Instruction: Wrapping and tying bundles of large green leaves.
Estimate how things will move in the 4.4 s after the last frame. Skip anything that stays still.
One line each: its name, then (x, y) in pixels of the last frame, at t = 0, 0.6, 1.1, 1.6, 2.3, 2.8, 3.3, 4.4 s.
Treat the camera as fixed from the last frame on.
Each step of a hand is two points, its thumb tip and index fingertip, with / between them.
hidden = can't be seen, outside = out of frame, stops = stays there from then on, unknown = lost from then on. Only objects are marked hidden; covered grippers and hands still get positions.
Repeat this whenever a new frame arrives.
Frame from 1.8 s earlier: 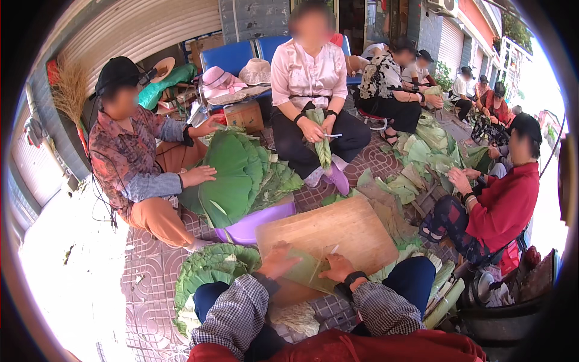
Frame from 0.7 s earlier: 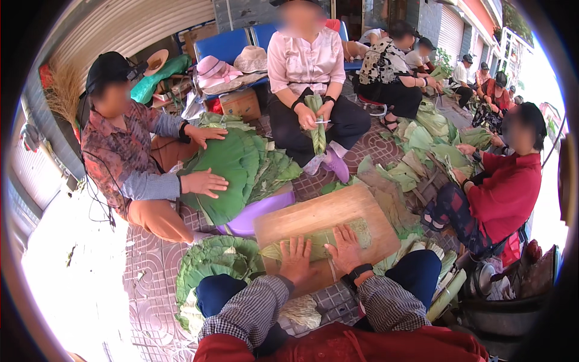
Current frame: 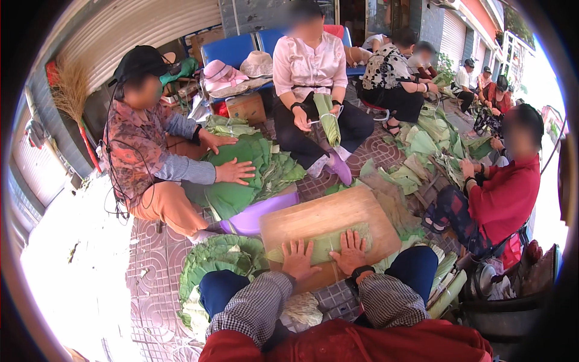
left hand: (321, 269)/(309, 241) (327, 275)/(321, 246) (317, 270)/(307, 241) (314, 272)/(305, 242) (302, 254)/(300, 250) (328, 275)/(320, 246) (320, 263)/(322, 242) (319, 263)/(306, 236)
right hand: (331, 253)/(344, 234) (325, 257)/(331, 239) (340, 244)/(352, 227) (340, 245)/(352, 228) (360, 231)/(366, 218) (329, 239)/(333, 221) (332, 244)/(340, 227) (338, 246)/(349, 227)

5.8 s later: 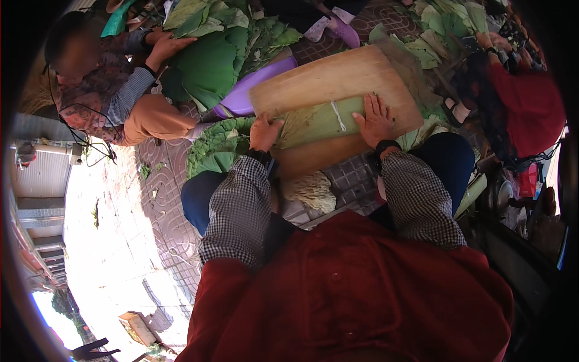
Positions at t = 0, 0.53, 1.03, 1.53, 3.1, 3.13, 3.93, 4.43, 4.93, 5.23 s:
folded leaf bundle tied with white string: (324, 121) (327, 125) (349, 126) (350, 126) (352, 126) (351, 125) (345, 123) (347, 123) (323, 120) (323, 126)
left hand: (279, 121)/(269, 115) (288, 120)/(291, 119) (305, 136)/(302, 138) (303, 135)/(302, 138) (306, 143)/(304, 141) (309, 142)/(306, 141) (306, 157)/(305, 158) (312, 153)/(307, 151) (280, 133)/(271, 124) (315, 134)/(294, 113)
right hand: (354, 115)/(367, 95) (342, 107)/(350, 86) (313, 143)/(311, 132) (311, 143)/(311, 137) (310, 144)/(306, 140) (311, 143)/(307, 140) (309, 138)/(307, 133) (309, 137)/(308, 125) (354, 111)/(356, 97) (347, 120)/(355, 100)

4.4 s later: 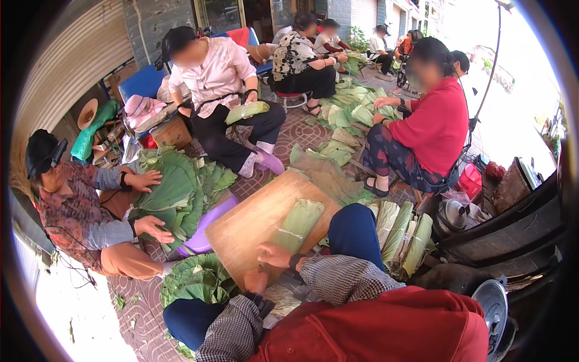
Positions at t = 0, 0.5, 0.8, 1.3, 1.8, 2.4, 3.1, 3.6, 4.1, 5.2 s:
folded leaf bundle tied with white string: (285, 239) (265, 242) (266, 247) (268, 245) (272, 242) (269, 247) stops
left hand: (266, 271)/(262, 271) (235, 261)/(226, 256) (262, 255)/(242, 243) (266, 252)/(243, 242) (268, 245)/(246, 228) (276, 261)/(255, 240) (262, 257)/(241, 242) (263, 254)/(240, 240) (268, 258)/(246, 242) (279, 263)/(262, 240)
right hand: (258, 259)/(255, 249) (286, 228)/(285, 216) (284, 237)/(285, 219) (282, 239)/(286, 219) (294, 219)/(293, 202) (282, 243)/(281, 223) (284, 239)/(287, 220) (284, 239)/(286, 219) (286, 242)/(288, 223) (276, 253)/(272, 232)

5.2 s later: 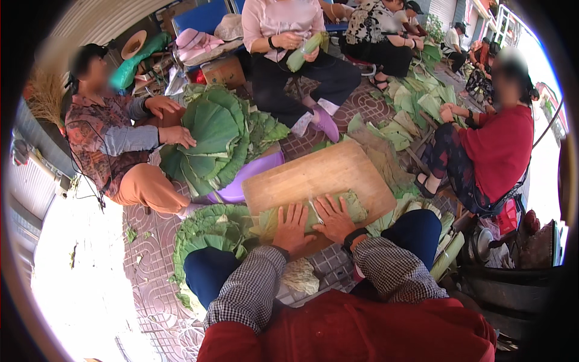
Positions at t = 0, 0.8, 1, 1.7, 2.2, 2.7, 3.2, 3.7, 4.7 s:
left hand: (314, 237)/(304, 207) (293, 232)/(282, 211) (293, 221)/(291, 206) (319, 230)/(307, 202) (301, 226)/(286, 202) (289, 225)/(273, 204) (306, 226)/(291, 202) (303, 230)/(289, 205) (303, 246)/(294, 214)
right hand: (315, 226)/(317, 201) (331, 219)/(336, 192) (339, 211)/(337, 186) (315, 220)/(317, 199) (322, 213)/(329, 192) (328, 209)/(339, 190) (321, 211)/(331, 190) (315, 214)/(324, 193) (333, 201)/(346, 184)

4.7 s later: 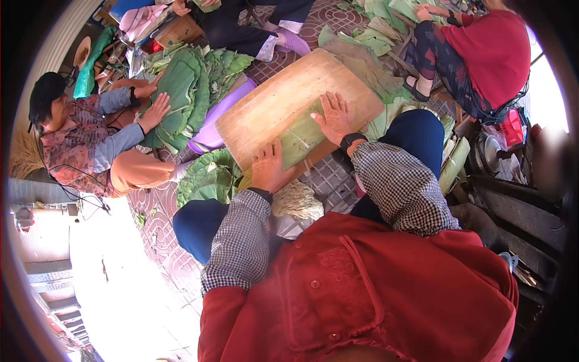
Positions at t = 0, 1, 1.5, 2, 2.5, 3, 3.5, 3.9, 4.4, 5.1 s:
folded leaf bundle tied with white string: (297, 143) (294, 117) (288, 108) (302, 106) (312, 112) (297, 104) (306, 104) (289, 130) (264, 125) (262, 125)
left hand: (292, 169)/(274, 139) (295, 142)/(292, 126) (293, 126)/(293, 110) (304, 131)/(308, 117) (310, 155)/(315, 140) (301, 149)/(306, 133) (305, 158)/(310, 138) (268, 102)/(269, 86) (237, 97)/(240, 91) (223, 94)/(224, 87)
right hand: (313, 116)/(323, 95) (300, 91)/(290, 90) (287, 83)/(280, 75) (305, 67)/(295, 59) (321, 49)/(311, 47) (295, 77)/(288, 73) (304, 72)/(300, 63) (283, 111)/(276, 104) (277, 135)/(268, 125) (280, 145)/(273, 135)

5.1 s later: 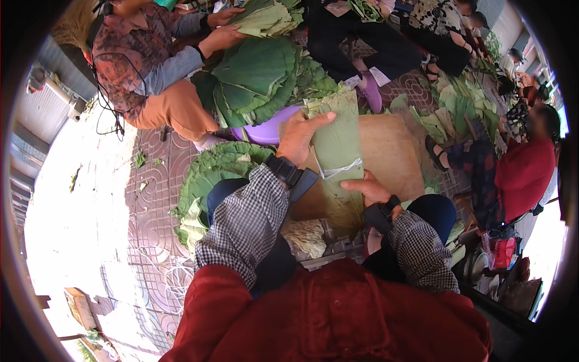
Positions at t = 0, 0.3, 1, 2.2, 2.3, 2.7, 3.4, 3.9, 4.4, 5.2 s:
folded leaf bundle tied with white string: (338, 158) (349, 154) (346, 153) (342, 158) (340, 160) (341, 160) (321, 150) (320, 144) (328, 127) (372, 163)
left hand: (328, 112)/(327, 105) (311, 101)/(311, 101) (306, 105)/(305, 107) (325, 111)/(324, 100) (330, 115)/(332, 103) (335, 117)/(333, 105) (306, 103)/(308, 100) (315, 123)/(315, 115) (325, 127)/(327, 119) (365, 182)/(368, 170)
right hand: (342, 184)/(335, 171) (350, 177)/(344, 163) (347, 179)/(344, 167) (344, 185)/(339, 172) (342, 187)/(337, 173) (342, 188)/(337, 173) (337, 194)/(331, 182) (331, 196)/(323, 181) (334, 188)/(326, 175) (389, 143)/(380, 130)

